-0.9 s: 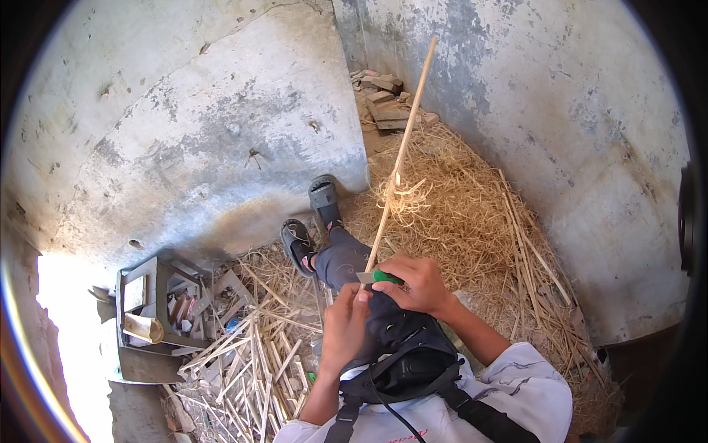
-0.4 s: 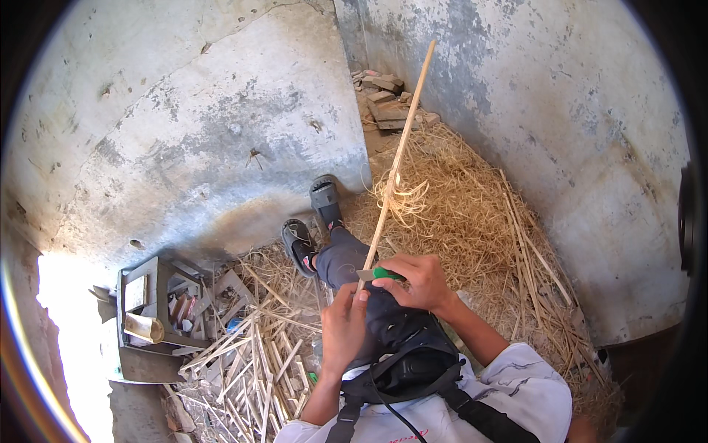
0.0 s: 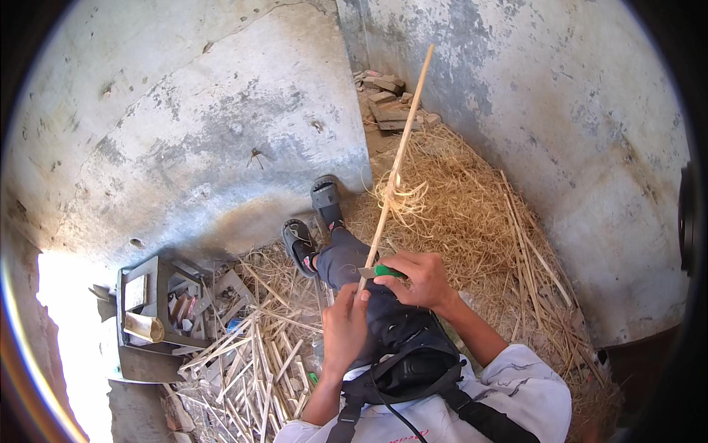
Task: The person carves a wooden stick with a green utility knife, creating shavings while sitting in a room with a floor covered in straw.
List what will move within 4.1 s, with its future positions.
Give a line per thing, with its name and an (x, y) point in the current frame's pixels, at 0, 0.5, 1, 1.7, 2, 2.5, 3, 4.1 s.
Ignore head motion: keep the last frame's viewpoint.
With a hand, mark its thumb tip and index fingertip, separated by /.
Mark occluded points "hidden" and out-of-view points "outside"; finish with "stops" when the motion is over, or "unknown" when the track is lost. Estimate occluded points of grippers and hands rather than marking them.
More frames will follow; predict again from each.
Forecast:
long wooden stick: (396, 169) (400, 188) (397, 182) (396, 189) (396, 179) (390, 170) (392, 191) (397, 194)
green utility knife: (386, 271) (422, 231) (399, 264) (414, 240) (405, 252) (385, 278) (407, 234) (412, 235)
left hand: (364, 292)/(364, 290) (365, 302)/(363, 302) (368, 301)/(365, 299) (366, 304)/(363, 303) (366, 300)/(371, 303) (360, 295)/(371, 308) (363, 301)/(364, 309) (368, 302)/(371, 317)
right hand: (376, 281)/(382, 267) (401, 230)/(409, 224) (387, 270)/(389, 256) (400, 245)/(403, 234) (395, 260)/(401, 249) (376, 287)/(380, 273) (391, 237)/(396, 231) (400, 238)/(406, 233)

